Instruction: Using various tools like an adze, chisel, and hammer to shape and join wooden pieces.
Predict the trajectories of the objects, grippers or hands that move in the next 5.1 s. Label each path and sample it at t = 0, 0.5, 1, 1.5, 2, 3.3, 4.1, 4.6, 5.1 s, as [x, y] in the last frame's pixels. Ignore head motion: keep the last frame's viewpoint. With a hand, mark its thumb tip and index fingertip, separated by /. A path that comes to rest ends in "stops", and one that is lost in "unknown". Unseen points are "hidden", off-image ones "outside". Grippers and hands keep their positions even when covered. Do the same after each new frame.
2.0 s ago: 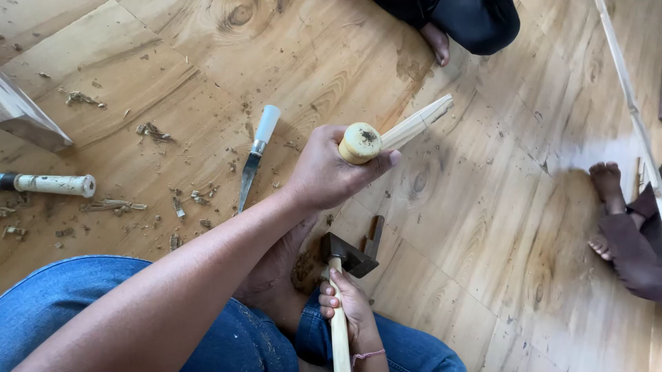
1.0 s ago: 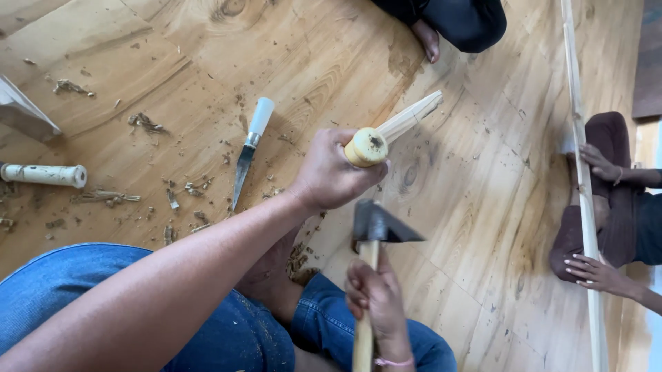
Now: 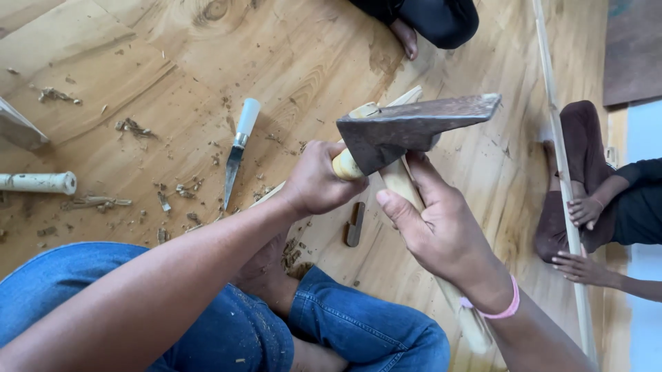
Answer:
adze with wooden handle: [394, 170] [382, 184] [605, 234] [353, 253] [324, 262] [329, 256] [336, 249] stops
wide chisel with yellow handle: [345, 165] [338, 172] [346, 168] [343, 160] [353, 173] [369, 161] [396, 188] [396, 149] [387, 153]
left hand: [367, 181]/[363, 174] [359, 186]/[354, 182] [358, 186]/[351, 181] [359, 173]/[349, 174] [381, 179]/[359, 185] [404, 187]/[384, 185] [403, 208]/[402, 197] [400, 171]/[395, 166] [392, 172]/[391, 163]
right hand: [434, 187]/[452, 132] [369, 206]/[371, 173] [375, 215]/[379, 187] [342, 265]/[352, 237] [319, 267]/[318, 255] [325, 258]/[327, 257] [336, 252]/[333, 249] stops

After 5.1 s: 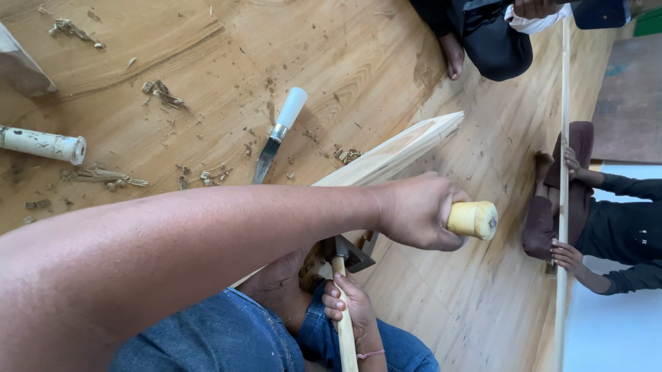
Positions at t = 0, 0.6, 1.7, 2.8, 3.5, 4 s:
adze with wooden handle: [339, 269] [341, 270] [610, 364] hidden outside [393, 294]
wide chisel with yellow handle: [455, 218] [461, 234] [461, 236] [420, 216] [401, 215] [399, 209]
left hand: [457, 242]/[454, 229] [456, 259]/[459, 246] [455, 259]/[459, 246] [420, 248]/[408, 234] [397, 244]/[397, 230] [406, 225]/[398, 217]
right hand: [339, 274]/[336, 271] [340, 273]/[338, 273] [512, 368]/[503, 326] [489, 300]/[517, 264] [488, 295]/[505, 269] [378, 301]/[400, 269]

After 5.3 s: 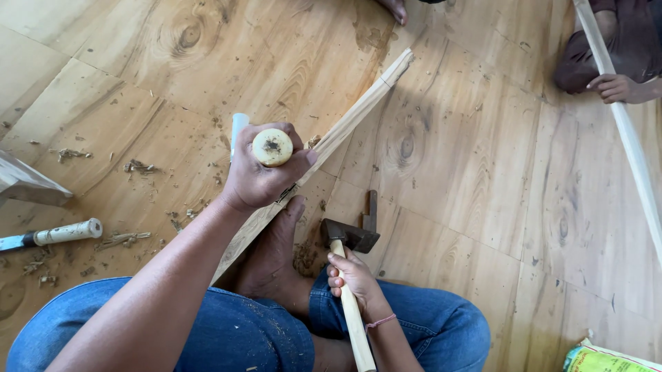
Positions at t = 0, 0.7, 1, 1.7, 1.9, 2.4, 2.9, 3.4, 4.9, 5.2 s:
adze with wooden handle: [337, 252] [466, 161] [375, 177] [419, 216] [407, 241] [402, 261] [409, 255] [404, 251] [535, 184] [386, 170]
wide chisel with yellow handle: [272, 153] [313, 155] [306, 155] [311, 176] [312, 157] [259, 155] [278, 158] [294, 161] [312, 157] [312, 161]
left hand: [311, 156]/[294, 164] [345, 164]/[325, 168] [334, 171]/[333, 167] [348, 179]/[327, 183] [348, 154]/[328, 167] [309, 139]/[293, 155] [328, 147]/[308, 160] [336, 153]/[322, 163] [336, 165]/[320, 168] [337, 170]/[324, 169]
right hand: [331, 255]/[331, 250] [420, 188]/[440, 145] [358, 213]/[366, 148] [395, 230]/[413, 192] [387, 259]/[393, 239] [379, 266]/[390, 239] [401, 267]/[408, 230] [390, 266]/[403, 226] [576, 101]/[488, 148] [361, 184]/[364, 150]

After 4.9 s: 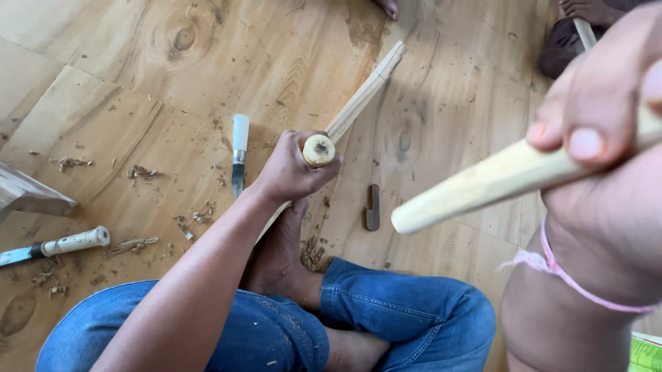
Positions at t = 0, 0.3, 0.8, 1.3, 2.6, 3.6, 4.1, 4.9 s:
adze with wooden handle: [538, 165] [391, 161] [344, 248] [338, 246] [333, 242] [332, 247] [335, 249] [360, 234]
wide chisel with yellow handle: [314, 154] [314, 157] [299, 180] [173, 153] hidden [187, 207] stops
narrow chisel with white plastic handle: [239, 159] [239, 159] [239, 159] [239, 159] [270, 111] [281, 138] [278, 131] [318, 144]
left hand: [340, 160]/[324, 164] [340, 164]/[328, 165] [337, 170]/[316, 183] [234, 113]/[225, 117] [313, 105]/[290, 122] [322, 139]/[304, 143] [317, 130]/[303, 137] [345, 159]/[328, 160]
right hand: [574, 84]/[491, 134] [368, 176]/[368, 143] [341, 241]/[342, 249] [331, 241]/[332, 246] [327, 234]/[328, 238] [325, 238]/[327, 245] [326, 239]/[329, 246] [353, 231]/[346, 225]

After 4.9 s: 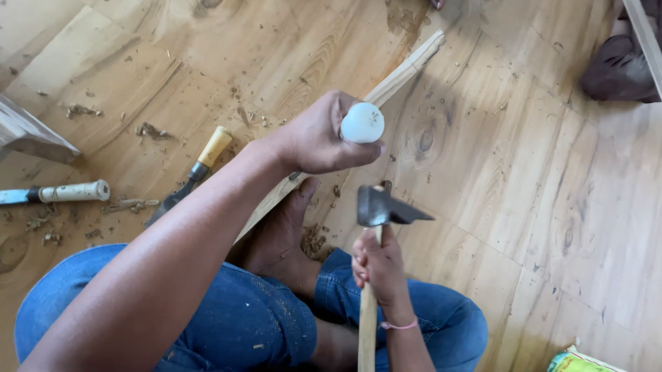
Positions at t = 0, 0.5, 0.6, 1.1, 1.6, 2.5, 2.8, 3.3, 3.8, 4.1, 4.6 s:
adze with wooden handle: [374, 232] [390, 164] [387, 178] [397, 173] [404, 155] [406, 232] [403, 226] [394, 209] [309, 29] [428, 79] [451, 62]
narrow chisel with white plastic handle: [352, 129] [339, 154] [336, 161] [335, 149] [338, 145] [261, 92] [256, 86] [277, 92] [280, 97] [287, 104] [323, 122]
left hand: [379, 151]/[359, 149] [379, 171]/[385, 154] [371, 171]/[380, 147] [349, 176]/[343, 167] [368, 169]/[366, 154] [286, 45]/[268, 74] [273, 35]/[261, 65] [310, 54]/[296, 77] [320, 77]/[309, 95] [330, 89]/[317, 107] [359, 130]/[346, 136]
right hand: [368, 229]/[360, 220] [375, 169]/[391, 160] [359, 185]/[370, 159] [380, 176]/[383, 149] [377, 165]/[385, 133] [410, 251]/[396, 216] [404, 244]/[392, 212] [392, 221]/[387, 190] outside/[343, 25] outside/[367, 2] [389, 48]/[409, 6]

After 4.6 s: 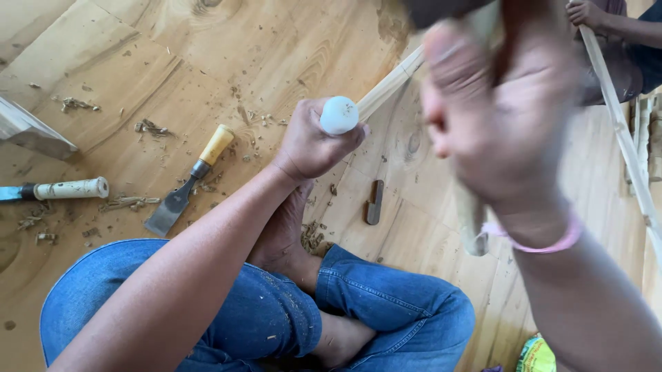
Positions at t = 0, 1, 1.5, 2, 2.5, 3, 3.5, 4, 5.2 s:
adze with wooden handle: [465, 72] [415, 230] [405, 232] [399, 224] [418, 132] [401, 95] [414, 168] [410, 248] [409, 251]
narrow chisel with white plastic handle: [333, 122] [354, 156] [285, 102] [275, 96] [303, 103] [341, 127] [353, 157] [339, 100] [307, 104]
left hand: [363, 131]/[350, 136] [385, 155]/[361, 159] [311, 71]/[292, 88] [293, 62]/[278, 81] [337, 94]/[324, 106] [376, 139]/[366, 127] [374, 171]/[371, 158] [368, 90]/[357, 86] [336, 73]/[321, 93]
right hand: [416, 58]/[427, 23] [417, 245]/[410, 206] [408, 246]/[393, 220] [400, 234]/[393, 210] outside/[377, 21] [361, 137]/[366, 98] [389, 183]/[397, 166] [410, 262]/[406, 229] [401, 260]/[400, 234]

